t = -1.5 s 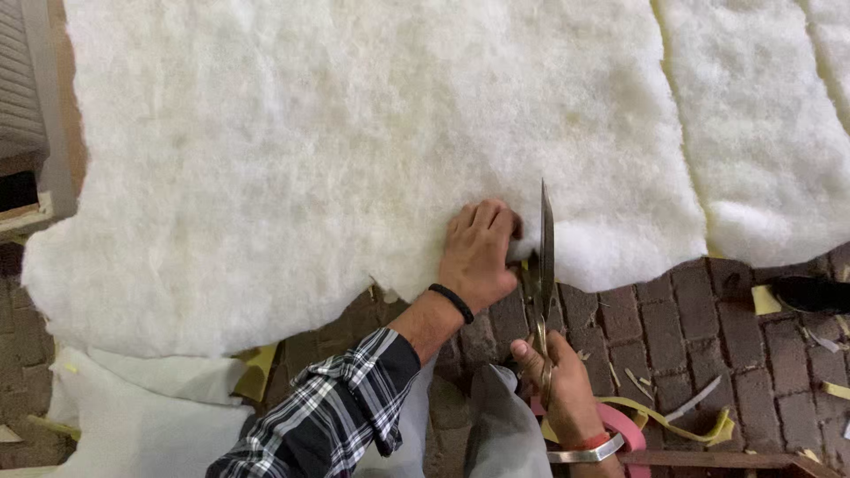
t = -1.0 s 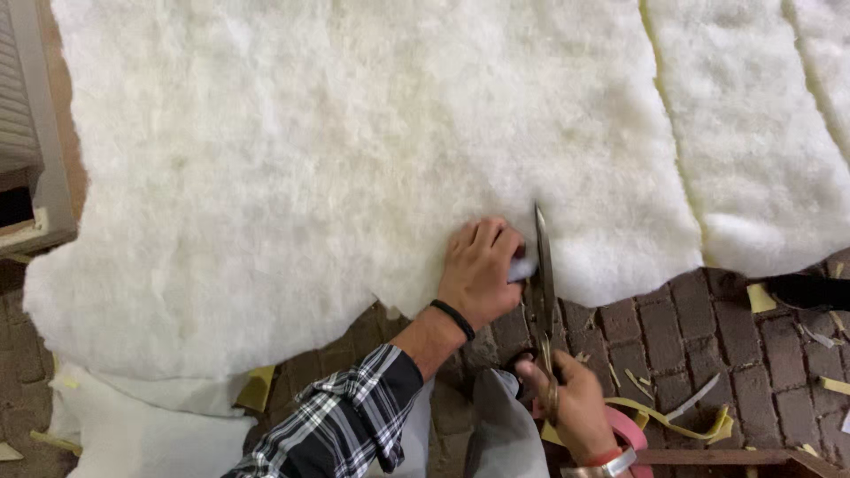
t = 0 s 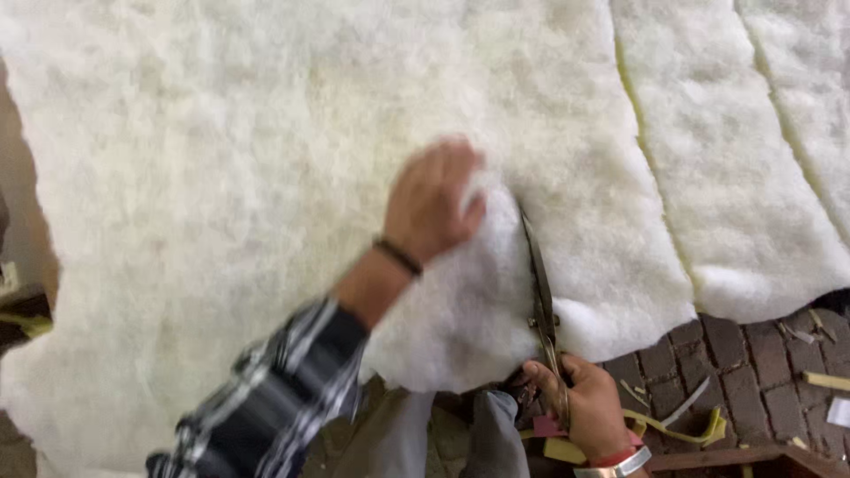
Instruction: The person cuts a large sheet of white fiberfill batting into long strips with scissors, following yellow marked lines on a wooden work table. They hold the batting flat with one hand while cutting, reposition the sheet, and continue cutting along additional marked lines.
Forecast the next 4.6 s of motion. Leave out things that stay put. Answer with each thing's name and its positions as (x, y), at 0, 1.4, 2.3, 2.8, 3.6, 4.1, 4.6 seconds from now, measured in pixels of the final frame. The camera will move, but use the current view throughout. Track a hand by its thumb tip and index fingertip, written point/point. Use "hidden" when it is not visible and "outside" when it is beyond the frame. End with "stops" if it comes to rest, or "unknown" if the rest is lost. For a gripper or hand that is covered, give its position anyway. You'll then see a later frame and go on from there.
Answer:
large metal scissors: (546, 321) (532, 263) (537, 219) (534, 213) (541, 222) (526, 151) (533, 162)
left hand: (476, 194)/(477, 161) (470, 195)/(470, 134) (489, 210)/(480, 148) (468, 115)/(465, 78) (463, 111)/(450, 46) (473, 118)/(448, 42) (473, 117)/(451, 43)
right hand: (528, 367)/(538, 383) (522, 297)/(526, 323) (529, 252)/(539, 282) (524, 250)/(537, 278) (538, 253)/(543, 285) (514, 185)/(532, 221) (525, 192)/(534, 223)

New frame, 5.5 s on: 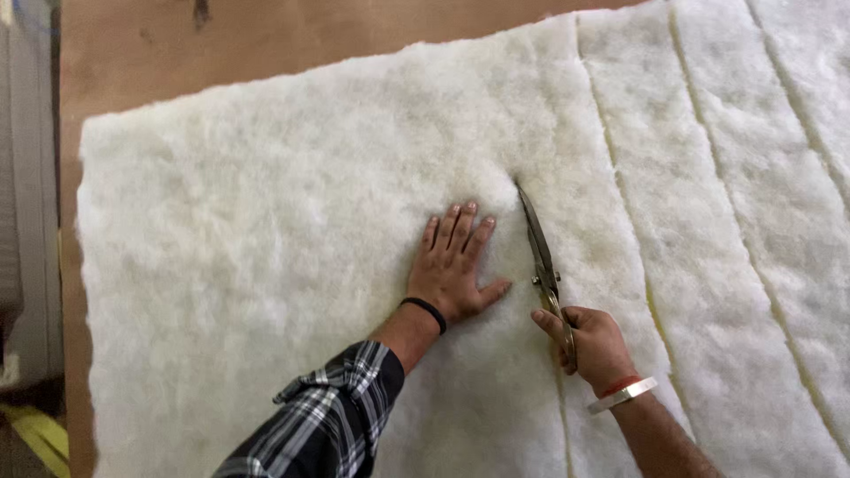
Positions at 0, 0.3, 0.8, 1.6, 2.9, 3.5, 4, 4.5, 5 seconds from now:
large metal scissors: (547, 279) (546, 265) (527, 223) (535, 240) (528, 207) (529, 212) (521, 183) (522, 177) (573, 208)
left hand: (506, 284)/(488, 217) (507, 285)/(487, 218) (497, 274)/(477, 220) (476, 192)/(459, 142) (481, 197)/(478, 154) (483, 199)/(481, 155) (482, 198)/(480, 155) (482, 201)/(479, 156) (499, 160)/(466, 133)
right hand: (537, 313)/(553, 343) (544, 289)/(555, 322) (516, 248)/(534, 276) (533, 260)/(543, 296) (514, 239)/(529, 264) (524, 237)/(537, 270) (517, 202)/(528, 237) (515, 194)/(531, 230) (554, 251)/(583, 278)

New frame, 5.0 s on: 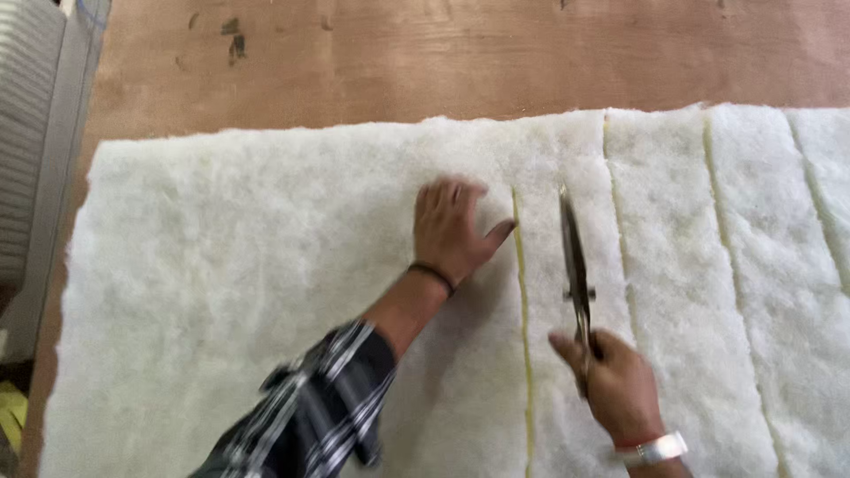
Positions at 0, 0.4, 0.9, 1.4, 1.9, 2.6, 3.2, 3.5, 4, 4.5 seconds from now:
large metal scissors: (579, 293) (564, 229) (533, 144) (558, 148) (551, 306) (542, 269) (529, 241) (526, 218) (523, 204) (598, 228)
white fiberfill batting sheet: (352, 292) (347, 283) (346, 278) (347, 275) (345, 281) (345, 282) (347, 282) (348, 281) (348, 284) (290, 324)
left hand: (510, 230)/(481, 195) (487, 190)/(475, 157) (498, 184)/(486, 171) (499, 177)/(484, 172) (502, 191)/(479, 148) (504, 195)/(486, 151) (495, 177)/(496, 165) (493, 181)/(493, 165) (487, 181)/(490, 165) (501, 181)/(485, 145)
right hand: (553, 337)/(579, 370) (540, 270)/(558, 304) (508, 196)/(553, 189) (527, 199)/(568, 217) (541, 340)/(547, 376) (545, 292)/(552, 333) (511, 274)/(531, 303) (520, 234)/(534, 272) (514, 228)/(529, 258) (577, 259)/(584, 283)

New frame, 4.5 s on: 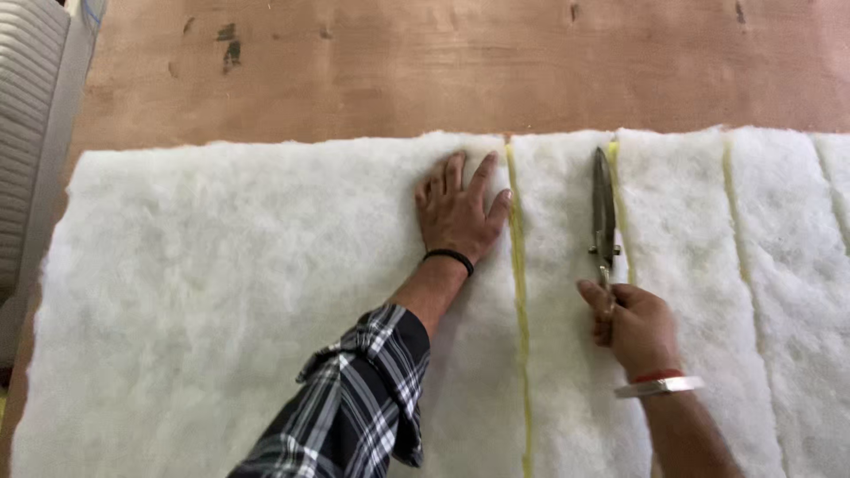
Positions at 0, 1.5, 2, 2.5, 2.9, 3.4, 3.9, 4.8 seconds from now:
large metal scissors: (604, 250) (563, 220) (597, 371) (563, 449) (552, 432) (540, 413) (554, 384) outside
white fiberfill batting sheet: (332, 299) (332, 299) (332, 299) (332, 299) (332, 299) (332, 299) (332, 299) (323, 369)
left hand: (504, 197)/(488, 158) (434, 371)/(409, 318) (408, 279)/(370, 231) (469, 185)/(450, 144) (503, 182)/(481, 124) (527, 303)/(524, 242) (391, 466)/(360, 410) outside
right hand: (582, 281)/(589, 307) (539, 252)/(550, 264) (580, 428)/(581, 442) outside outside (521, 455)/(525, 470) (521, 407)/(526, 428) outside

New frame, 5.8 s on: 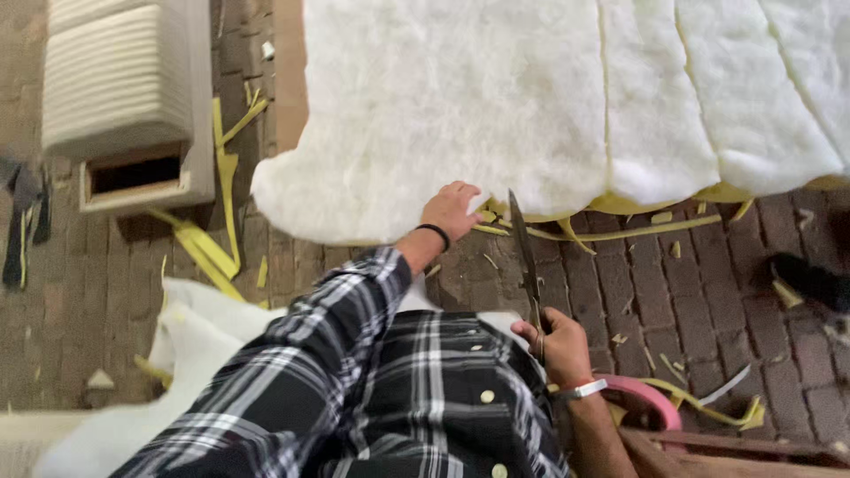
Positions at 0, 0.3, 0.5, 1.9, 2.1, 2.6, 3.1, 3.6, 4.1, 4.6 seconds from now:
large metal scissors: (531, 283) (518, 290) (506, 291) (493, 263) (478, 279) (489, 273) (495, 268) (506, 241) (511, 239) (515, 224)
white fiberfill batting sheet: (445, 113) (449, 111) (450, 113) (449, 116) (449, 115) (451, 127) (441, 132) (442, 122) (423, 92) (423, 92)
left hand: (488, 215)/(483, 187) (486, 193)/(486, 183) (485, 184)/(483, 181) (491, 173)/(498, 163) (489, 182)/(493, 164) (484, 220)/(490, 205) (481, 229)/(488, 221) (477, 229)/(487, 224) (486, 190)/(494, 192) (495, 142)/(501, 103)
right hand: (510, 323)/(532, 330) (501, 322)/(508, 327) (490, 321)/(496, 332) (474, 287)/(473, 307) (456, 301)/(464, 327) (464, 303)/(466, 319) (463, 292)/(471, 314) (482, 264)/(486, 275) (494, 256)/(492, 268) (494, 244)/(497, 261)

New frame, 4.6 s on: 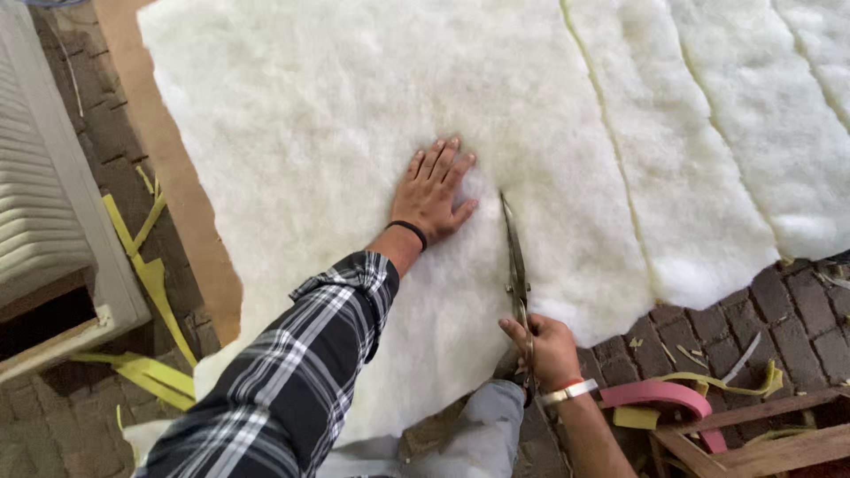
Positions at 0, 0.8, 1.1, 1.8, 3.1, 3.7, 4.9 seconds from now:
large metal scissors: (518, 288) (519, 237) (530, 249) (525, 257) (516, 170) (517, 168) (502, 99)
left hand: (473, 203)/(468, 156) (479, 211)/(473, 162) (486, 217)/(481, 167) (483, 227)/(476, 177) (425, 108)/(403, 59) (424, 109)/(403, 59) (427, 117)/(407, 69)
right hand: (504, 323)/(509, 333) (510, 265)/(523, 290) (526, 278)/(530, 298) (516, 291)/(522, 313) (512, 195)/(527, 223) (516, 194)/(521, 222) (499, 121)/(519, 151)

